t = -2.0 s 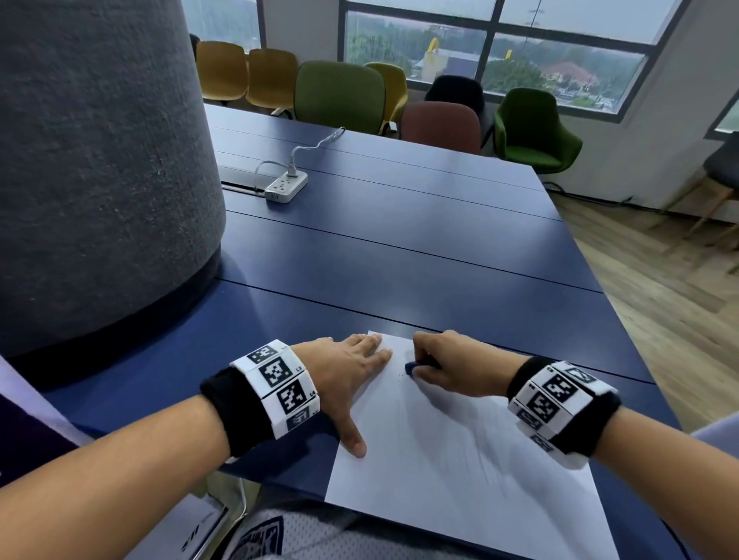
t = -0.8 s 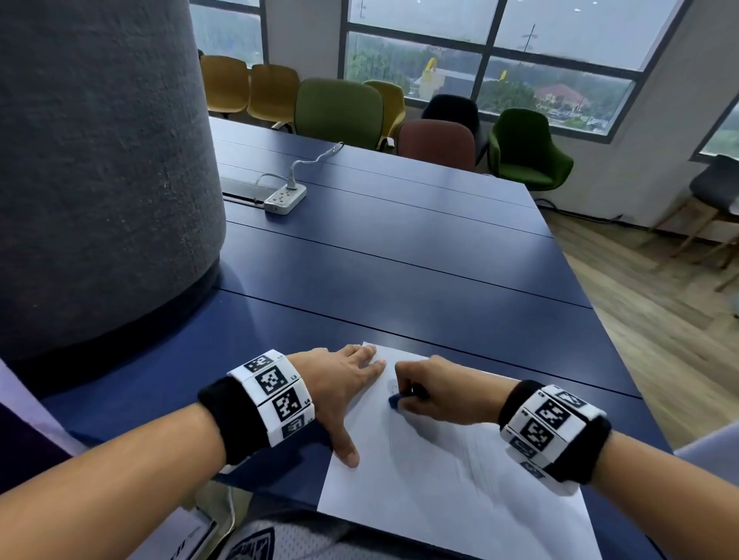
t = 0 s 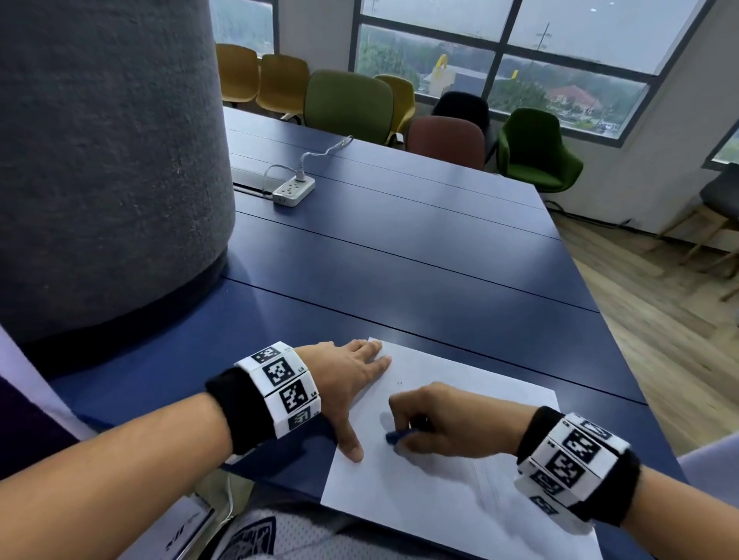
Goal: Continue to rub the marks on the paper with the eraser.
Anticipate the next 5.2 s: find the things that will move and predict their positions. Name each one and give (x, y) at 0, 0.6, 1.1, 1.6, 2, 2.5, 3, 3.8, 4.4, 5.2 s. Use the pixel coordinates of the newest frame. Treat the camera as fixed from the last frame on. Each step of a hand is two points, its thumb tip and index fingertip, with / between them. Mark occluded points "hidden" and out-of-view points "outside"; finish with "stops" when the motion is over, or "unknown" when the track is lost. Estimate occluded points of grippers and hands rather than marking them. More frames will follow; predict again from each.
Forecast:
blue eraser: (395, 436) (402, 458) (399, 412) (400, 425) (406, 404) (401, 410) (410, 378) (406, 414) (407, 403) (408, 406)
right hand: (399, 444)/(412, 436) (404, 460)/(415, 451) (399, 414)/(416, 411) (402, 424)/(418, 422) (404, 404)/(423, 405) (400, 410)/(421, 410) (407, 376)/(426, 380) (405, 414)/(424, 412) (404, 407)/(423, 404) (407, 410)/(423, 405)

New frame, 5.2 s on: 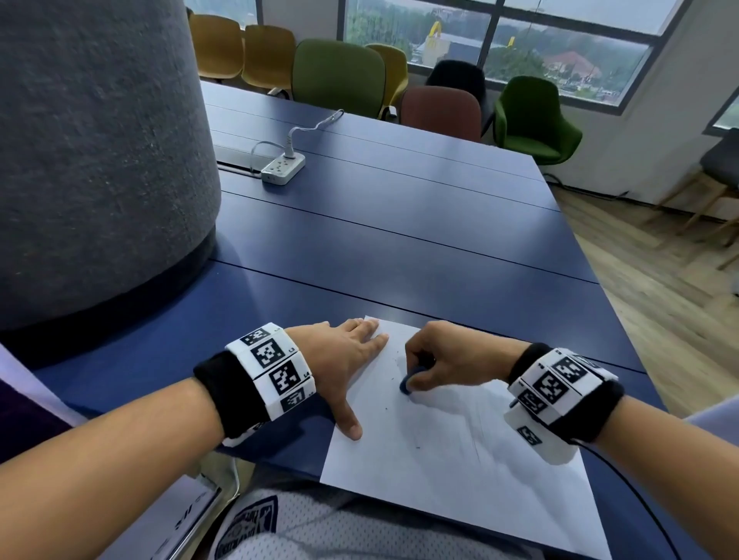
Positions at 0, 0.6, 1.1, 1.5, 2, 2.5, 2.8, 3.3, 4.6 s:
blue eraser: (406, 383) (411, 423) (400, 421) (402, 421) (402, 411) (412, 359) (417, 351) (414, 401) (424, 431)
right hand: (405, 388)/(421, 381) (408, 422)/(428, 417) (398, 417)/(421, 414) (400, 422)/(414, 414) (400, 414)/(418, 405) (409, 362)/(428, 360) (414, 356)/(431, 352) (412, 402)/(429, 393) (424, 435)/(440, 427)

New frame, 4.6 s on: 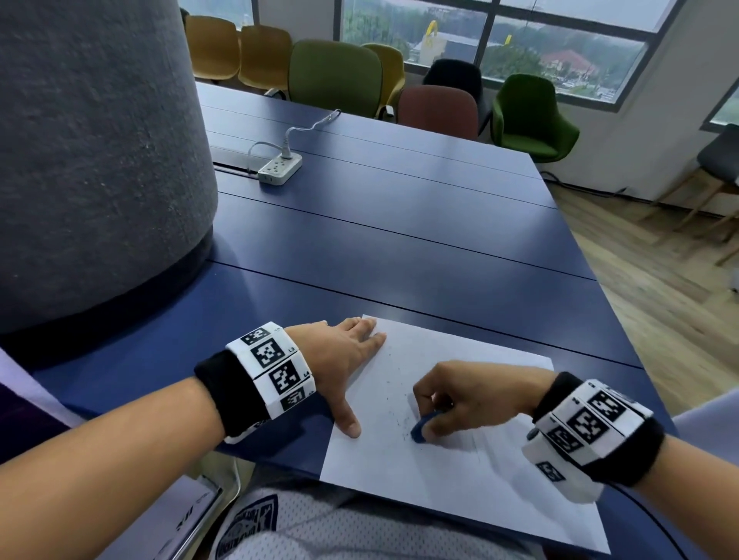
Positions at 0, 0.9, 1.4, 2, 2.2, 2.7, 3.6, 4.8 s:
blue eraser: (421, 428) (416, 358) (423, 346) (421, 346) (419, 379) (413, 367) (418, 377) (422, 349)
left hand: (355, 433)/(383, 326) (355, 433)/(383, 327) (355, 434)/(385, 327) (351, 434)/(394, 330) stops
right hand: (422, 432)/(438, 424) (413, 359)/(436, 365) (419, 347)/(441, 354) (417, 348)/(438, 355) (416, 377)/(437, 383) (413, 371)/(430, 371) (418, 382)/(439, 379) (420, 354)/(440, 350)

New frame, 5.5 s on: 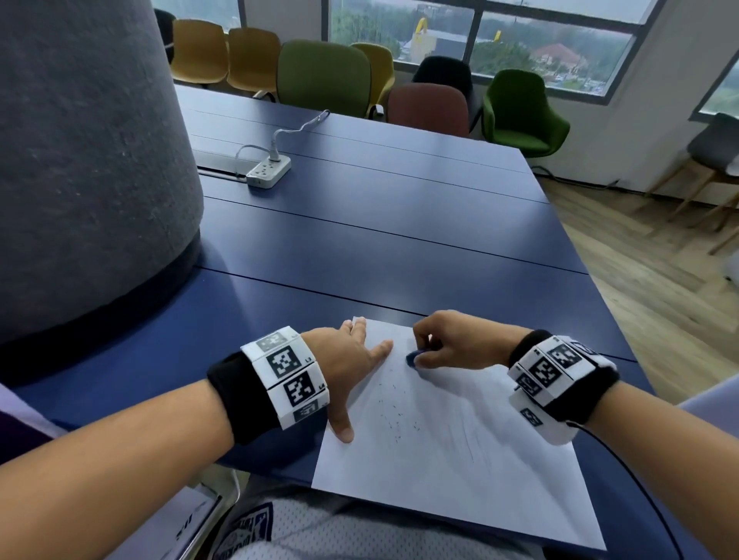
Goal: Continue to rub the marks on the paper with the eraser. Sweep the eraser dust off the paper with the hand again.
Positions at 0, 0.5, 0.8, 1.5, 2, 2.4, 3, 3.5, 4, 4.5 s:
blue eraser: (413, 358) (407, 396) (410, 405) (421, 437) (465, 424) (495, 484) (498, 496) stops
left hand: (344, 438)/(390, 331) (344, 437)/(390, 331) (344, 436)/(390, 330) (344, 439)/(390, 332) (345, 438)/(381, 328) (347, 432)/(367, 326) (418, 524)/(421, 417) (415, 525)/(414, 422) (460, 460)/(451, 383) (414, 438)/(413, 369)
right hand: (410, 362)/(430, 357) (406, 404)/(423, 393) (410, 412)/(429, 402) (421, 437)/(439, 428) (455, 424)/(481, 428) (484, 483)/(474, 425) (496, 505)/(483, 429) (476, 501)/(479, 434) (485, 498)/(481, 432) (485, 500)/(474, 429)

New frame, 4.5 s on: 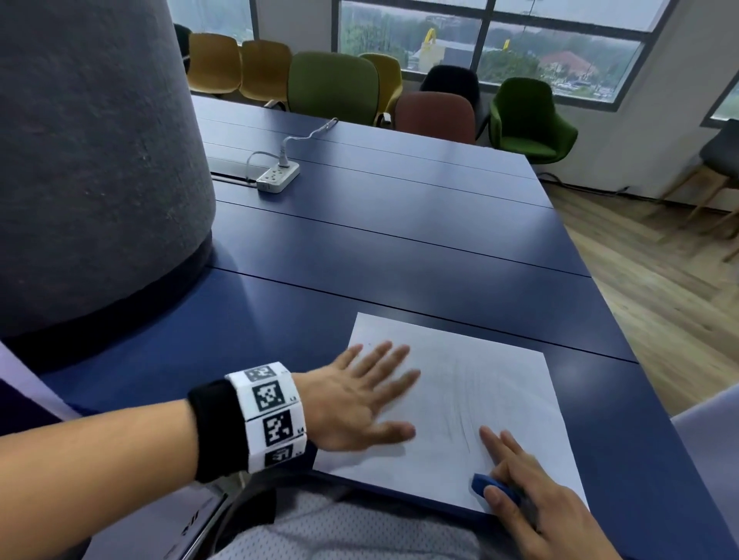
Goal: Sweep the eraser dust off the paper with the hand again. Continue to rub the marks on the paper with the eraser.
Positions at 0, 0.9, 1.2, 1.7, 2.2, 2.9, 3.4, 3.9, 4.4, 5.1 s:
blue eraser: (488, 486) (489, 486) (488, 486) (490, 484) (464, 361) (423, 337) (417, 361) (421, 340) (421, 356) (417, 346)
left hand: (412, 429)/(413, 365) (401, 376)/(382, 318) (402, 430)/(399, 364) (403, 377)/(383, 316) (386, 424)/(410, 327) stops
right hand: (480, 490)/(472, 424) (476, 493)/(473, 432) (478, 492)/(474, 447) (479, 484)/(473, 424) (459, 362)/(472, 366) (419, 340)/(436, 338) (415, 366)/(431, 359) (417, 345)/(435, 342) (418, 357)/(437, 353) (413, 350)/(430, 348)

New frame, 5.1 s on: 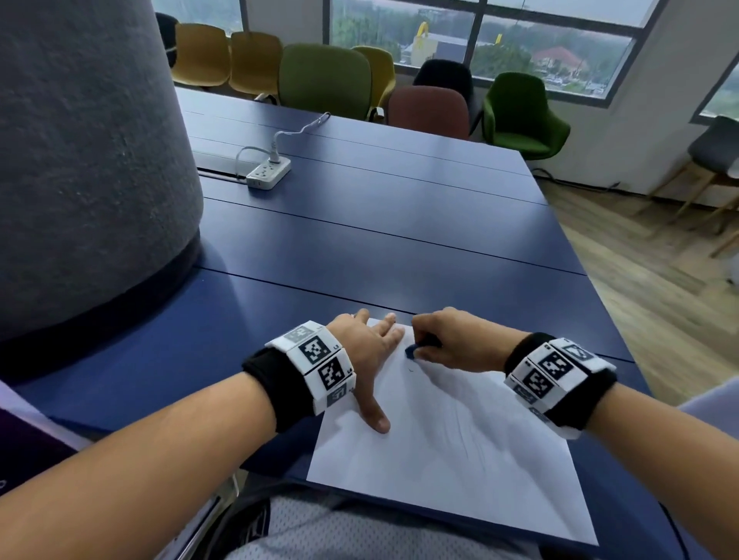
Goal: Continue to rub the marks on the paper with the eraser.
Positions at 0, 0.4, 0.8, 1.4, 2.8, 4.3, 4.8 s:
blue eraser: (413, 350) (413, 366) (417, 375) (412, 396) (421, 348) (423, 367) (419, 366)
left hand: (385, 427)/(403, 325) (385, 430)/(405, 324) (385, 430)/(403, 324) (383, 429)/(403, 325) (383, 431)/(412, 333) stops
right hand: (409, 354)/(427, 351) (411, 371)/(429, 368) (416, 379)/(425, 373) (409, 401)/(423, 394) (415, 349)/(431, 351) (421, 375)/(430, 367) (415, 383)/(421, 371)

